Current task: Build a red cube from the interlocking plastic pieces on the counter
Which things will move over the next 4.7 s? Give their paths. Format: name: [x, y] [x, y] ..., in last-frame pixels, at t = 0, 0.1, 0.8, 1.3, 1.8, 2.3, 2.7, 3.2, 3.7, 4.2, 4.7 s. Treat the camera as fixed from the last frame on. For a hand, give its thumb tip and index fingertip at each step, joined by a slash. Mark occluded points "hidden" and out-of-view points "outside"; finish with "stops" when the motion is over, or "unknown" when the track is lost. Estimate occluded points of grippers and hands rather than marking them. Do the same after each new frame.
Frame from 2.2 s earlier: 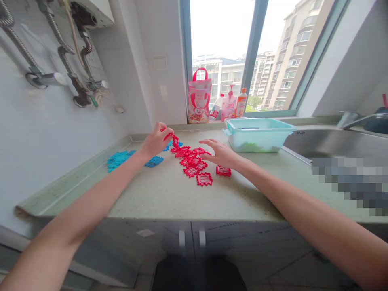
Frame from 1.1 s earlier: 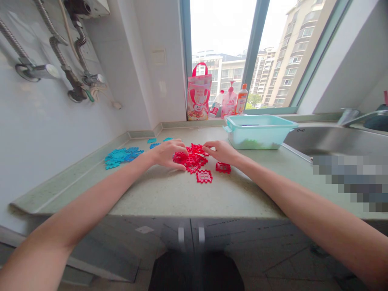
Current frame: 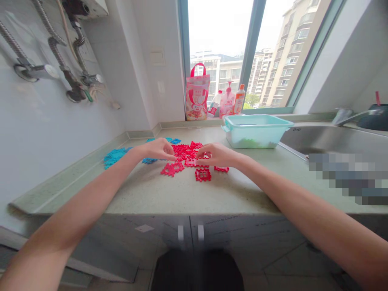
bunch of red and pink interlocking tiles: [172, 169] [172, 169] [172, 169] [172, 169] [172, 169] [174, 176] [186, 176] [194, 174] stops
red square interlocking tile: [203, 175] [203, 176] [210, 151] hidden hidden hidden hidden hidden hidden hidden hidden
red square interlocking tile: [222, 169] [222, 169] [222, 169] [222, 169] [222, 169] [222, 169] [222, 169] [222, 169] [222, 169] [222, 161] [219, 160]
red interlocking tile: hidden hidden hidden hidden hidden [188, 138] [208, 171] [203, 172] [205, 173] hidden hidden
left hand: [176, 160]/[169, 161] [176, 157]/[172, 159] [163, 156]/[166, 147] [172, 152]/[176, 152] [176, 149]/[178, 149] [171, 181]/[170, 175] [183, 181]/[186, 173] [196, 175]/[194, 170] [181, 147]/[178, 150] [185, 162]/[184, 155] [185, 158]/[184, 151]
right hand: [198, 163]/[197, 162] [195, 173]/[193, 167] [209, 158]/[203, 158] [218, 162]/[213, 159] [202, 146]/[199, 142] [187, 136]/[183, 134] [211, 175]/[207, 175] [208, 174]/[202, 178] [210, 160]/[203, 158] [223, 164]/[219, 160] [223, 168]/[220, 164]

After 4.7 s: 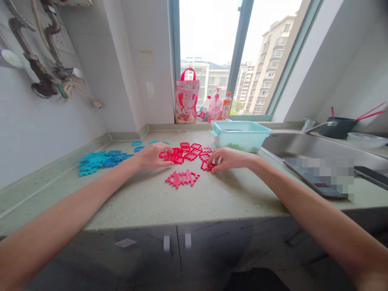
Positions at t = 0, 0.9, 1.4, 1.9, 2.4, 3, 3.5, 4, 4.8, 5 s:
red square interlocking tile: [207, 166] [209, 172] [203, 165] [186, 174] hidden hidden hidden hidden hidden hidden
left hand: [174, 163]/[172, 156] [159, 162]/[161, 161] [153, 170]/[157, 164] [174, 166]/[175, 162] [176, 154]/[173, 154] [172, 166]/[172, 161] [168, 166]/[166, 158] [183, 181]/[182, 168] [172, 151]/[168, 156] [172, 150]/[171, 149]
right hand: [211, 173]/[208, 169] [217, 178]/[205, 170] [203, 172]/[199, 167] [188, 181]/[184, 175] [197, 162]/[193, 158] [209, 163]/[207, 159] [210, 157]/[210, 153] [209, 165]/[206, 164] [198, 164]/[195, 160] [184, 177]/[178, 171]

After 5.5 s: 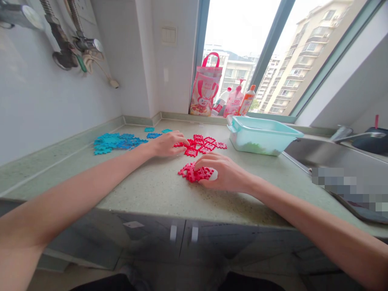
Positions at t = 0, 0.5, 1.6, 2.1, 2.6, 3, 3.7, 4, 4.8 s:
small stack of red tiles: hidden hidden hidden hidden [175, 143] [174, 134] [172, 142] [172, 143] [180, 145]
left hand: [187, 149]/[188, 149] [189, 157]/[186, 156] [183, 148]/[182, 149] [171, 136]/[167, 141] [179, 150]/[180, 142] [171, 131]/[173, 130] [174, 149]/[179, 144] [179, 151]/[177, 143] [186, 151]/[182, 145]
right hand: [202, 178]/[195, 174] [199, 177]/[193, 171] [216, 149]/[212, 140] [219, 150]/[216, 149] [221, 151]/[221, 151] [221, 150]/[220, 146] [211, 152]/[209, 150] [215, 151]/[213, 147] [201, 169]/[199, 161]

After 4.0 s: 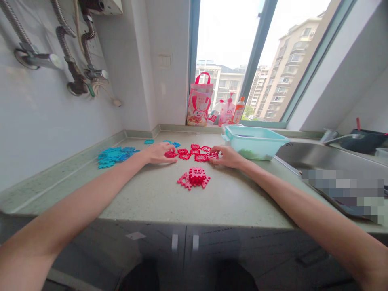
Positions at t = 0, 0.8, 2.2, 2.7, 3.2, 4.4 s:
small stack of red tiles: [171, 154] [179, 155] [179, 154] [179, 154] [179, 154] [175, 160]
left hand: [177, 160]/[176, 153] [184, 160]/[181, 155] [184, 159]/[179, 155] [184, 158]/[177, 155] [182, 157]/[180, 153] [186, 153]/[185, 150]
right hand: [211, 159]/[209, 155] [198, 176]/[196, 169] [206, 167]/[201, 159] [213, 169]/[205, 168] [211, 170]/[198, 165] [206, 156]/[202, 145]

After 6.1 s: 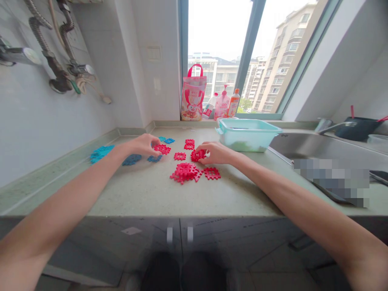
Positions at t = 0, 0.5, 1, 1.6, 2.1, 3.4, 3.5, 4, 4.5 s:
bunch of red and pink interlocking tiles: [186, 173] [186, 173] [184, 173] [186, 166] [235, 118] [238, 128] stops
red square interlocking tile: hidden [196, 159] [196, 159] [196, 159] [196, 159] [197, 152] [197, 149] [188, 156] [182, 153]
small stack of red tiles: [162, 150] [177, 153] [178, 154] [178, 154] [180, 155] [181, 154] [181, 155] [183, 158] [181, 156]
few red interlocking tiles: [198, 155] [235, 127] hidden hidden hidden hidden hidden hidden hidden
left hand: [159, 153]/[160, 149] [175, 156]/[173, 150] [178, 159]/[176, 155] [177, 160]/[176, 155] [177, 160]/[176, 155] [181, 159]/[181, 151] [181, 161]/[182, 150] [185, 164]/[182, 159] [180, 161]/[177, 156]
right hand: [200, 160]/[195, 156] [235, 121]/[239, 119] [187, 182]/[179, 162] [193, 171]/[182, 162] [234, 124]/[236, 115] [196, 156]/[193, 152] [195, 152]/[193, 147] [187, 160]/[185, 157] [215, 181]/[209, 171]

